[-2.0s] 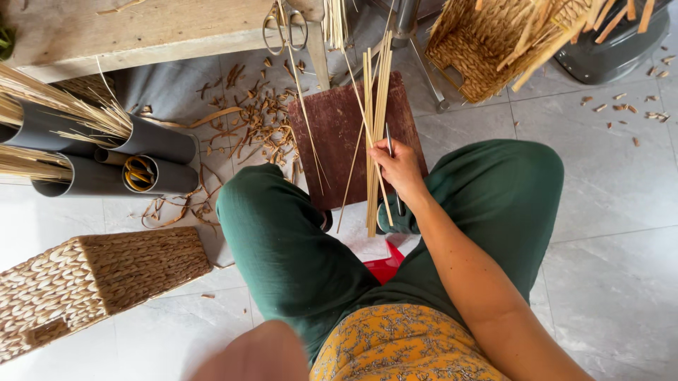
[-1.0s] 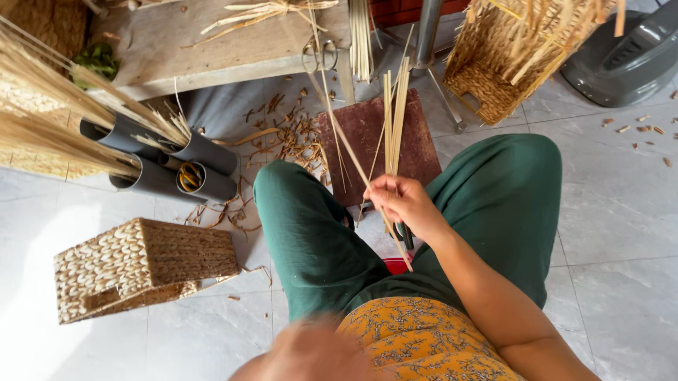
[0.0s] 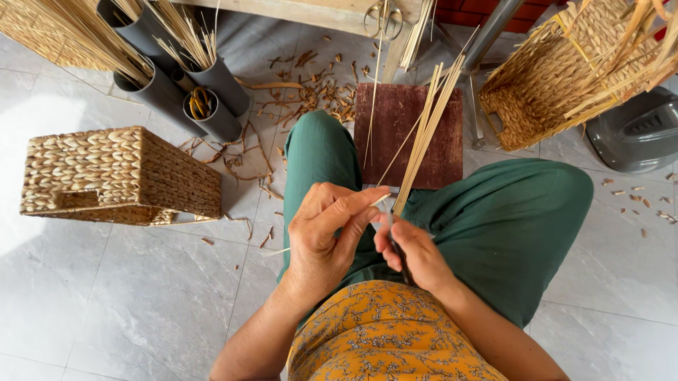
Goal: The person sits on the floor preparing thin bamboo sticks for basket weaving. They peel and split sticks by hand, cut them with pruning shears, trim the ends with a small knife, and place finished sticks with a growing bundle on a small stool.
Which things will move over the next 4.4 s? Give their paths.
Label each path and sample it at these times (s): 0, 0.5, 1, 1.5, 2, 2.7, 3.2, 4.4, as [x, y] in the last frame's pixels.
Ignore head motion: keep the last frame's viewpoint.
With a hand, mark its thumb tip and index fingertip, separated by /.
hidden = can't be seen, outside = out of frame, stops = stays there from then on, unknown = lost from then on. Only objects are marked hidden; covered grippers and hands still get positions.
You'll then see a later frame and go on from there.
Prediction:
small knife with dark handle: [395, 241] [405, 238] [401, 241] [404, 243] [403, 241] [398, 239] [413, 231] [385, 224]
long bamboo stick: [341, 221] [339, 232] [336, 235] [286, 246] [287, 246] [339, 234] [381, 206] [397, 150]
left hand: [376, 209]/[381, 189] [380, 210]/[382, 195] [378, 215]/[380, 201] [380, 214]/[383, 199] [381, 213]/[382, 196] [382, 214]/[380, 202] [373, 213]/[383, 197] [365, 241]/[359, 243]
right hand: [398, 226]/[375, 228] [417, 237]/[398, 187] [414, 238]/[391, 195] [415, 240]/[391, 197] [413, 237]/[392, 196] [410, 235]/[390, 196] [429, 226]/[406, 187] [380, 234]/[394, 204]

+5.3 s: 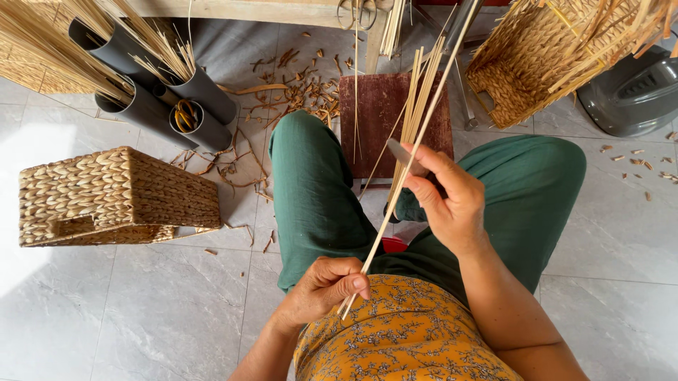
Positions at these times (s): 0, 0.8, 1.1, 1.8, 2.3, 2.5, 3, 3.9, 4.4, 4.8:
small knife with dark handle: [411, 162] [407, 159] [422, 141] [499, 110] [554, 90] [590, 73] [524, 120] [443, 128] [454, 127] [449, 131]
long bamboo stick: [412, 156] [398, 169] [398, 183] [428, 180] [433, 185] [412, 197] [337, 181] [350, 84] [354, 100] [354, 103]
left hand: [365, 278]/[366, 295] [366, 228]/[375, 244] [357, 260]/[363, 275] [335, 290]/[338, 300] [324, 291]/[328, 300] [321, 292]/[323, 301] [329, 230]/[336, 218] [355, 84]/[353, 82] [358, 97]/[353, 86] [394, 143]/[386, 134]
right hand: [407, 175]/[413, 144] [401, 170]/[405, 143] [421, 156]/[429, 127] [488, 124]/[502, 97] [540, 101]/[557, 74] [575, 87]/[589, 66] [522, 112]/[525, 93] [442, 137]/[438, 126] [451, 136]/[449, 125] [445, 139]/[442, 128]

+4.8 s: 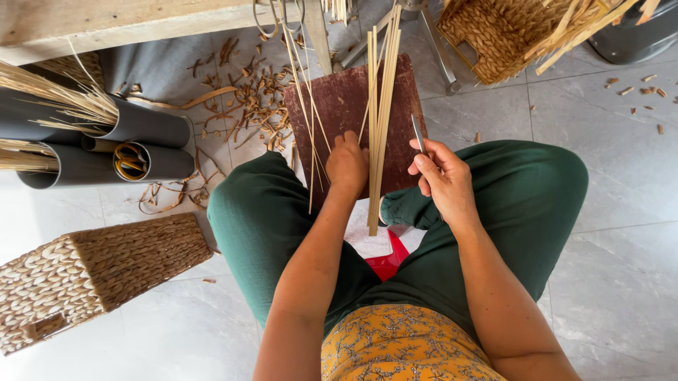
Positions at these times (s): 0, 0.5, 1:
left hand: [365, 149]/[354, 141] [364, 152]/[359, 150] [370, 160]/[372, 157]

